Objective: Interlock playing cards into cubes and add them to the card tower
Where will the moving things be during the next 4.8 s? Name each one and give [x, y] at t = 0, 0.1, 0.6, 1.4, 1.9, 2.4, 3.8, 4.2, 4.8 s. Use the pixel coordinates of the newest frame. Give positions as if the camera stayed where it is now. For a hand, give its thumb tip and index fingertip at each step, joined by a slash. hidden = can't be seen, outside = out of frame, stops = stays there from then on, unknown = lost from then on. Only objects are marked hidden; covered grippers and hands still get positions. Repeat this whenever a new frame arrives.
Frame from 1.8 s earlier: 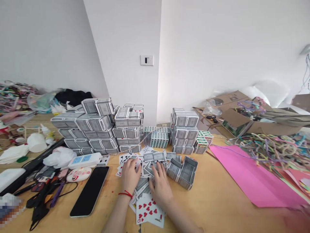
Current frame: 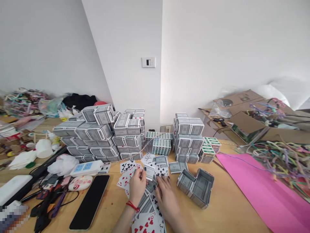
folded gray playing card: [150, 173] [153, 171] [153, 170] [142, 164] [136, 161] [144, 160] [148, 163] stops
flat gray-backed playing card: hidden hidden [159, 178] [151, 172] [153, 178] [160, 166] [158, 170] stops
left hand: [146, 171]/[146, 175] [149, 170]/[150, 171] [155, 176]/[159, 171] [140, 164]/[141, 166] [133, 166]/[133, 164] [141, 164]/[139, 159] [145, 164]/[143, 158] stops
right hand: [159, 188]/[158, 177] [160, 187]/[157, 179] [165, 186]/[166, 170] [155, 184]/[156, 177] [159, 177]/[160, 183] [167, 168]/[165, 168] [164, 171]/[161, 167] [164, 171]/[160, 168] [164, 173]/[160, 170]

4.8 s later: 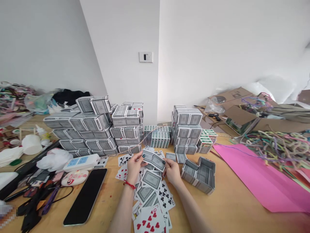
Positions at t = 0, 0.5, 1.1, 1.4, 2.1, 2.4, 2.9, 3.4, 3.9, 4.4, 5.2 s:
folded gray playing card: [147, 156] [147, 157] [147, 158] [148, 158] [149, 159] [149, 159] [150, 159] [151, 159] [152, 159] [153, 161] [152, 156]
left hand: [144, 156]/[143, 152] [144, 157]/[143, 152] [144, 158]/[143, 153] [145, 158]/[144, 153] [146, 158]/[146, 153] [146, 159]/[146, 154] [147, 159]/[147, 154] [148, 159]/[147, 154] [149, 160]/[149, 154] [151, 160]/[150, 155] [147, 158]/[146, 152]

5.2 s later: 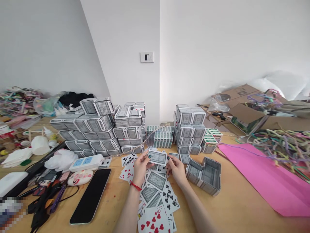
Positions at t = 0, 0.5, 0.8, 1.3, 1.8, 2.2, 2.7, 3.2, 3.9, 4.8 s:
folded gray playing card: [155, 156] [149, 153] [150, 154] [147, 152] [149, 153] [151, 153] [152, 155] [153, 155] [155, 158] [156, 158]
flat gray-backed playing card: [160, 158] [154, 152] [155, 153] [153, 151] [154, 152] [156, 152] [157, 154] [158, 156] [158, 158] [160, 159]
folded gray playing card: [159, 168] [159, 168] [154, 164] [164, 158] [169, 155] [168, 156] [168, 156] [168, 157] stops
left hand: [150, 158]/[149, 152] [148, 156]/[147, 153] [148, 156]/[147, 153] [145, 156]/[143, 152] [146, 156]/[144, 152] [147, 156]/[145, 152] [149, 157]/[148, 153] [150, 159]/[149, 154] [153, 160]/[153, 156] [155, 161]/[155, 156]
right hand: [169, 158]/[165, 157] [157, 171]/[157, 160] [159, 170]/[160, 159] [168, 163]/[168, 155] [170, 158]/[171, 156] [168, 158]/[170, 158] [168, 159]/[169, 158] [169, 159]/[169, 157] [167, 161]/[166, 159] [167, 159]/[169, 160]

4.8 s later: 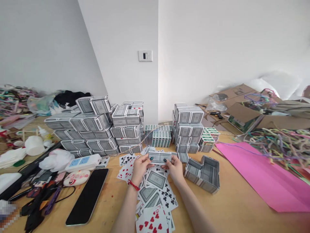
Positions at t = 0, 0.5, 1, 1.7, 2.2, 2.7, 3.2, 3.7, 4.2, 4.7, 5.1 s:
folded gray playing card: [155, 157] [155, 157] [154, 158] [154, 158] [154, 158] [154, 159] [145, 152] [144, 152] [144, 157] [143, 154] [142, 154]
flat gray-backed playing card: [158, 158] [158, 158] [157, 158] [158, 159] [157, 158] [158, 159] [149, 153] [146, 155] hidden hidden hidden
folded gray playing card: [166, 158] [166, 158] [165, 158] [165, 159] [165, 159] [164, 159] [155, 156] [150, 160] hidden hidden hidden
flat gray-backed playing card: [156, 179] [156, 179] [156, 179] [156, 179] [156, 179] [156, 179] [156, 179] [156, 179] [161, 167] [156, 159] [155, 160]
left hand: [153, 160]/[153, 155] [152, 160]/[151, 154] [152, 160]/[150, 155] [152, 160]/[150, 156] [152, 160]/[150, 157] [152, 160]/[150, 156] [149, 157]/[150, 154] [145, 155]/[145, 151] [144, 156]/[145, 150] [141, 153]/[139, 147] [140, 153]/[137, 147]
right hand: [165, 159]/[167, 159] [165, 159]/[168, 159] [164, 159]/[166, 159] [164, 159]/[167, 160] [164, 159]/[165, 159] [163, 160]/[164, 159] [157, 169]/[160, 165] [156, 187]/[158, 173] [163, 158]/[165, 163] [162, 158]/[164, 161] [161, 159]/[162, 162]

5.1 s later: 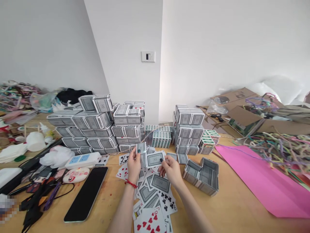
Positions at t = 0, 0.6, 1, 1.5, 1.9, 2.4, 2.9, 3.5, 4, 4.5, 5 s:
folded gray playing card: [142, 154] [143, 155] [143, 154] [143, 154] [143, 155] [143, 155] [147, 156] [149, 155] [146, 156] stops
flat gray-backed playing card: [155, 159] [156, 159] [156, 160] [155, 160] [156, 160] [155, 162] [158, 165] [158, 165] [161, 161] [158, 165] [157, 167]
left hand: [139, 152]/[137, 147] [141, 153]/[139, 147] [141, 153]/[139, 147] [141, 153]/[139, 147] [141, 153]/[140, 147] [141, 153]/[140, 147] [144, 155]/[144, 149] [146, 156]/[146, 149] [144, 154]/[143, 149] stops
right hand: [161, 159]/[162, 162] [161, 160]/[163, 162] [162, 159]/[162, 162] [163, 160]/[164, 164] [163, 160]/[165, 164] [160, 163]/[163, 166] [158, 165]/[158, 175] [158, 165]/[159, 172] [161, 161]/[160, 171] [157, 165]/[157, 176] [157, 167]/[161, 181]

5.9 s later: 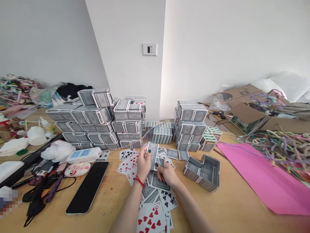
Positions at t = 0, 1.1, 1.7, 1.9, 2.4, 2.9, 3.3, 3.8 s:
folded gray playing card: [152, 154] [150, 152] [150, 152] [150, 152] [143, 149] stops
flat gray-backed playing card: [159, 163] [158, 157] [159, 156] [159, 156] [152, 153] stops
folded gray playing card: [172, 154] [172, 154] [168, 156] [168, 156] [164, 157] [163, 159] stops
left hand: [149, 153]/[148, 146] [148, 150]/[148, 150] [146, 150]/[148, 151] [147, 150]/[148, 151] [139, 150]/[141, 148] stops
right hand: [155, 162]/[160, 178] [166, 159]/[164, 157] [166, 158]/[173, 148] [165, 158]/[173, 149] [160, 160]/[165, 151] [157, 163]/[163, 153] stops

